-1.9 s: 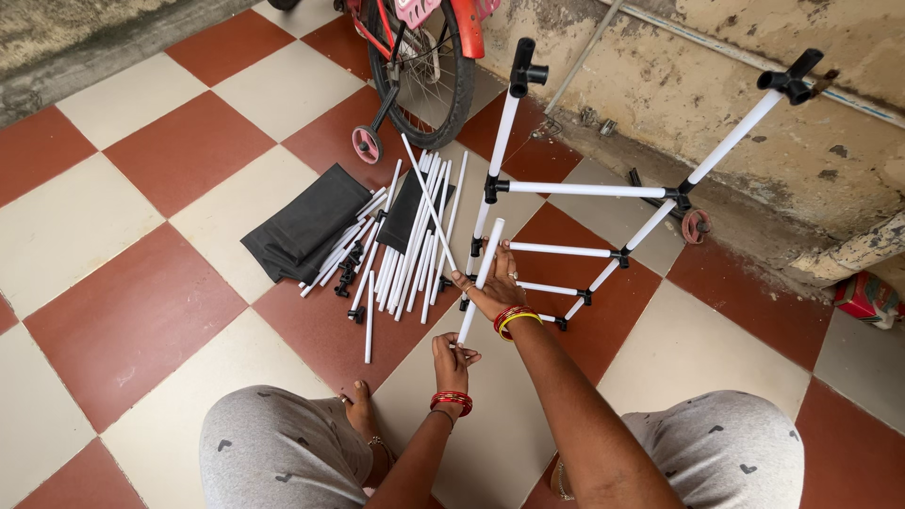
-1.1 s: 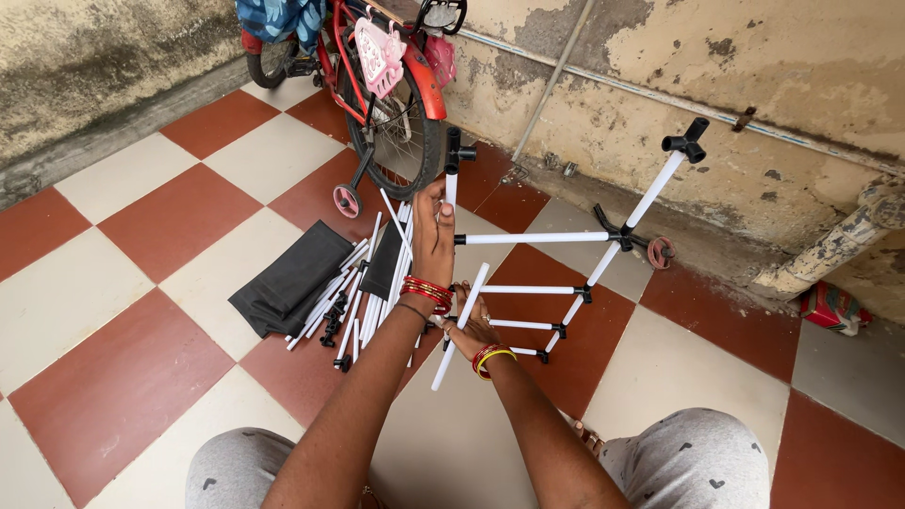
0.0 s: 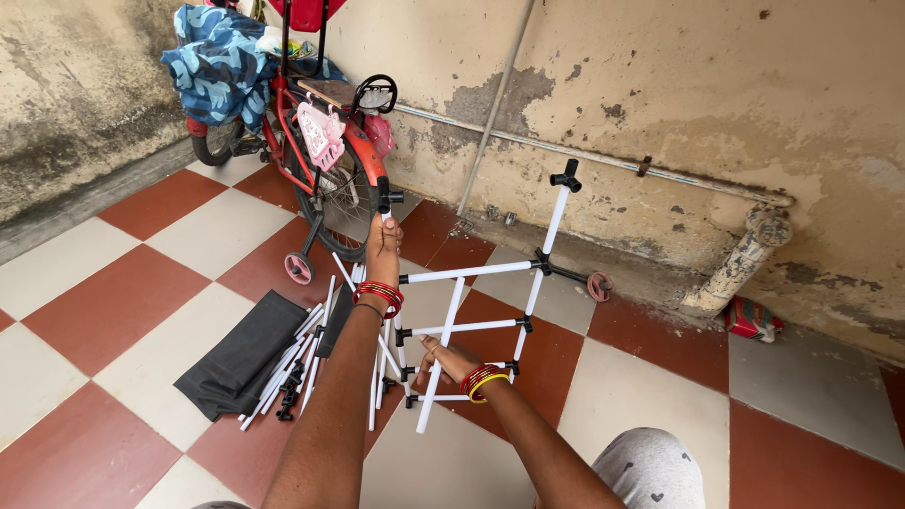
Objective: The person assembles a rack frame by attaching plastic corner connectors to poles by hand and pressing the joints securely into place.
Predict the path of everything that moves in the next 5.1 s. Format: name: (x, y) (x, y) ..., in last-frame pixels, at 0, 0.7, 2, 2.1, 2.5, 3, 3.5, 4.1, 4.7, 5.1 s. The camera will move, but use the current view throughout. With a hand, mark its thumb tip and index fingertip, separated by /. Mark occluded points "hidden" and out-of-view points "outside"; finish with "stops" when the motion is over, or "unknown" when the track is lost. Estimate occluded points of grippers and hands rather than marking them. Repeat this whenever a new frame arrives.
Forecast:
white plastic pole: (441, 353) (482, 246) (491, 212) (491, 213) (491, 213) (488, 214) (491, 207) (492, 204) (492, 205) (494, 217)
right hand: (420, 334)/(423, 382) (438, 271)/(437, 262) (460, 201)/(449, 202) (461, 202)/(450, 204) (460, 205)/(449, 204) (458, 205)/(447, 205) (452, 206)/(453, 183) (449, 202)/(452, 188) (448, 198)/(450, 198) (439, 207)/(444, 191)

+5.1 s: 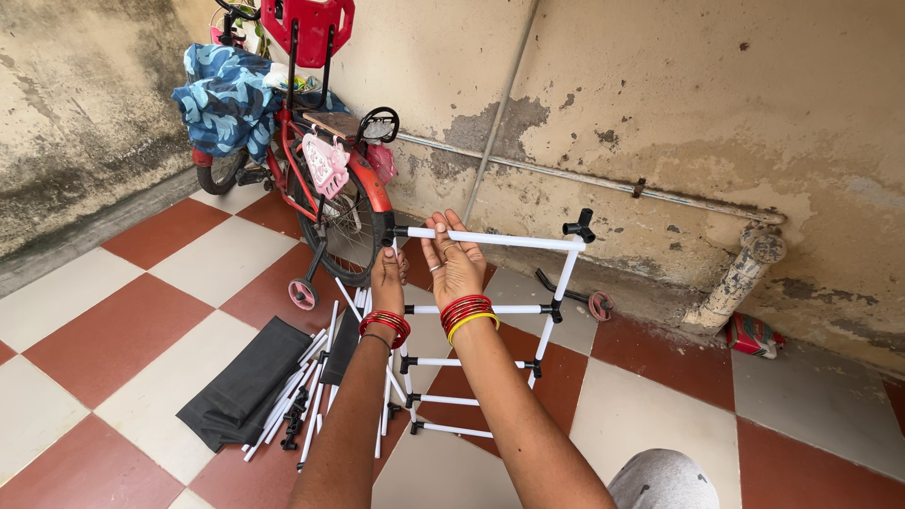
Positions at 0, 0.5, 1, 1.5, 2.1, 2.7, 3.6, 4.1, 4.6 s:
ladder-shaped rack frame: (471, 363) (472, 362) (472, 359) (478, 359) (485, 357) stops
white plastic pole: (495, 239) (497, 239) (492, 233) (488, 235) (483, 236) (494, 238) (477, 227) stops
left hand: (385, 247)/(403, 266) (388, 249)/(406, 260) (387, 247)/(403, 264) (389, 248)/(403, 263) (392, 247)/(407, 253) (569, 250)/(557, 215) (547, 227)/(543, 227) (542, 226)/(540, 227) (541, 234)/(543, 226)
right hand: (442, 230)/(446, 214) (430, 230)/(436, 226) (436, 252)/(436, 254) (590, 171)/(584, 175) (564, 190)/(551, 209) (556, 197)/(550, 211) (561, 205)/(565, 214) (566, 198)/(574, 208) (572, 204)/(579, 211)

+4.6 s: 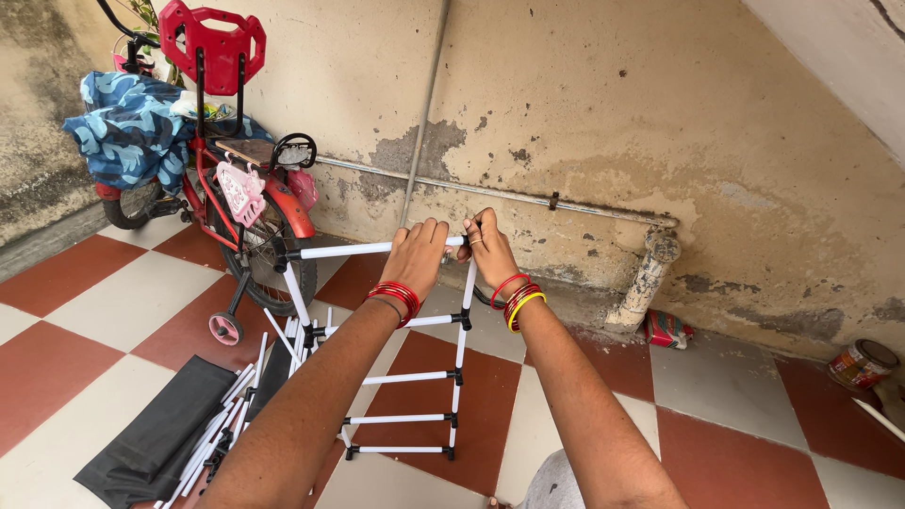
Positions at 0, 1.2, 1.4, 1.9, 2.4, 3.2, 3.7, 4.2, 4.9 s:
ladder-shaped rack frame: (397, 379) (398, 382) (396, 381) (398, 383) (398, 381) (398, 381) (389, 385) (383, 389) (380, 388)
left hand: (439, 252)/(441, 244) (437, 258)/(440, 245) (437, 256)/(440, 246) (443, 244)/(442, 246) (441, 255)/(447, 240) (449, 252)/(449, 258) (323, 227)/(322, 215) (291, 234)/(314, 260) (294, 240)/(315, 263)
right hand: (467, 222)/(475, 228) (461, 225)/(470, 233) (461, 226)/(470, 232) (461, 228)/(472, 234) (465, 226)/(474, 232) (468, 225)/(477, 233) (465, 226)/(474, 234) (467, 227)/(476, 234) (342, 275)/(326, 256)

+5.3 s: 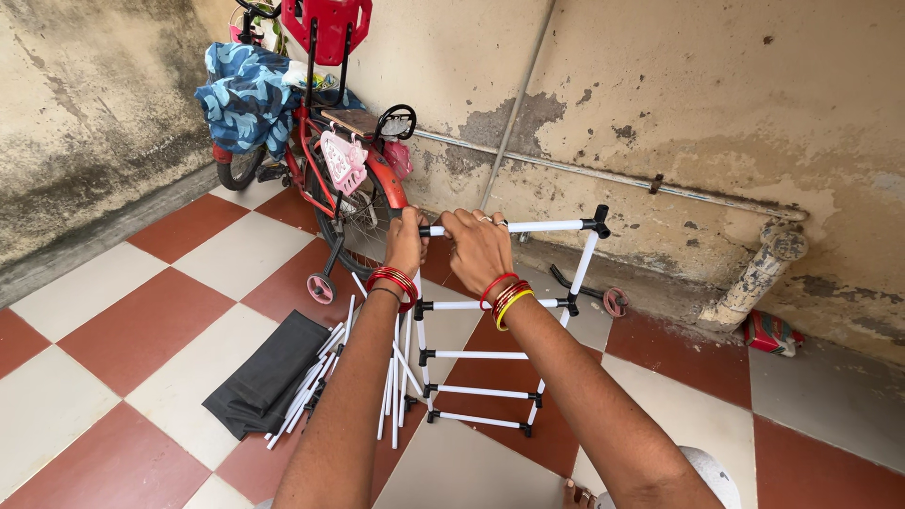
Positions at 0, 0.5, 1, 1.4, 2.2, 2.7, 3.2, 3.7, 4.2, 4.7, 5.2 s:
ladder-shaped rack frame: (486, 355) (482, 355) (484, 360) (481, 356) (519, 302) (520, 333) (526, 359) (550, 369) (566, 372) (574, 361) (577, 351)
white plastic pole: (506, 228) (501, 225) (505, 228) (498, 219) (382, 211) (389, 282) (390, 348) (427, 363) (447, 373) (465, 365) (470, 348)
left hand: (409, 205)/(423, 235) (408, 206)/(422, 233) (412, 213)/(428, 239) (405, 207)/(423, 233) (312, 280)/(346, 281) (347, 351)/(375, 347) (370, 401)/(403, 394) (405, 409)/(433, 405) (435, 411)/(441, 419) (451, 407)/(457, 408) (454, 384)/(457, 383)
right hand: (458, 241)/(450, 232) (445, 232)/(444, 232) (450, 237)/(449, 238) (451, 255)/(460, 223) (483, 377)/(485, 359) (482, 400)/(486, 371) (486, 409)/(491, 404) (517, 415)/(520, 412) (529, 427)/(540, 408) (504, 452)/(517, 446) (486, 457)/(488, 455)

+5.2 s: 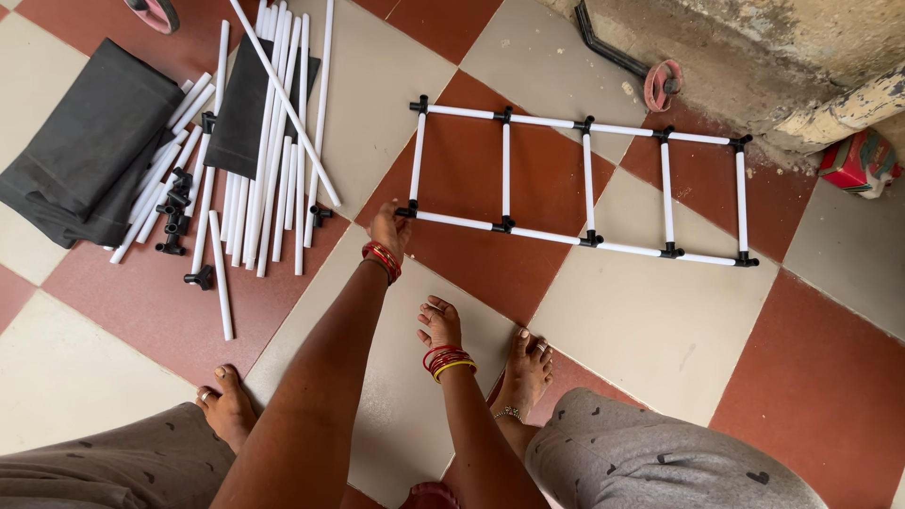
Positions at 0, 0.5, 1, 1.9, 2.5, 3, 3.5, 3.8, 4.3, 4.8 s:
white plastic pole: (417, 157) (419, 145) (429, 143) stops
white plastic pole: (221, 276) (221, 276) (221, 276) (221, 276) (237, 259) (244, 277) (325, 255) (365, 272) (386, 268) (385, 268)
left hand: (391, 204)/(398, 201) (400, 204)/(408, 205) (395, 226)/(403, 230) (320, 293)/(324, 285) (292, 320)/(285, 308) (291, 330)/(291, 323) (320, 312)/(300, 304) (352, 321)/(342, 306) (285, 287)/(285, 279) (244, 278)/(220, 256)
right hand: (425, 306)/(429, 300) (432, 296)/(432, 288) (429, 268)/(425, 258) (375, 298)/(370, 287) (362, 325)/(357, 319) (362, 328)/(358, 322) (345, 305)/(348, 293) (366, 290)/(377, 277) (392, 285)/(392, 280) (396, 287)/(396, 283)

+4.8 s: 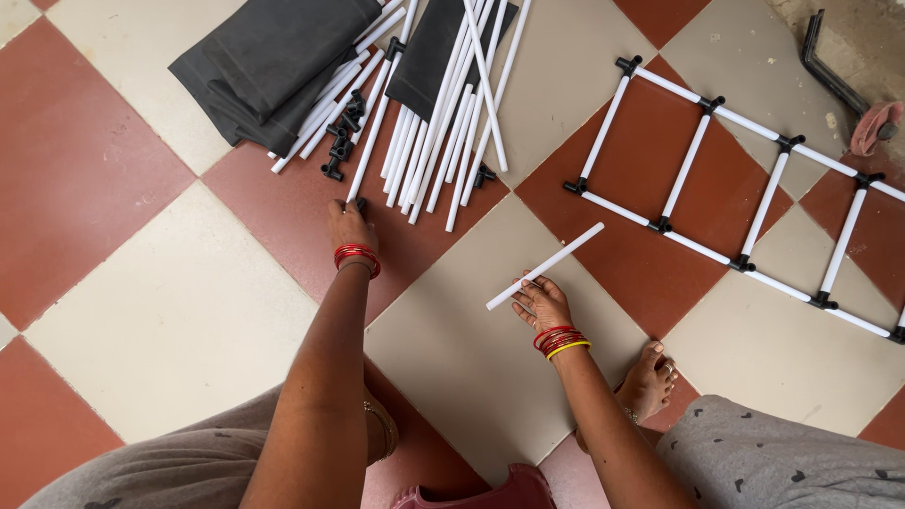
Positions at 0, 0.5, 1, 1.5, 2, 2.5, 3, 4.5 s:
white plastic pole: (544, 266) (547, 272) (564, 269) (617, 256) (653, 271) (631, 273) (637, 271) (673, 289)
black plastic corner connector: (355, 206) (386, 260) (438, 251) (458, 273) (495, 321) (503, 317) (504, 317) (516, 320)
left hand: (370, 227)/(353, 199) (380, 265)/(377, 251) (435, 243)/(434, 234) (452, 249)/(464, 230) (497, 273)/(505, 270) (509, 274)/(512, 266) (509, 272)/(510, 256) (518, 276)/(517, 268)
right hand: (526, 281)/(522, 275) (525, 284)/(522, 278) (527, 260)/(525, 252) (564, 230)/(561, 223) (591, 232)/(590, 230) (574, 234)/(574, 229) (576, 235)/(580, 221) (570, 233)/(581, 243)

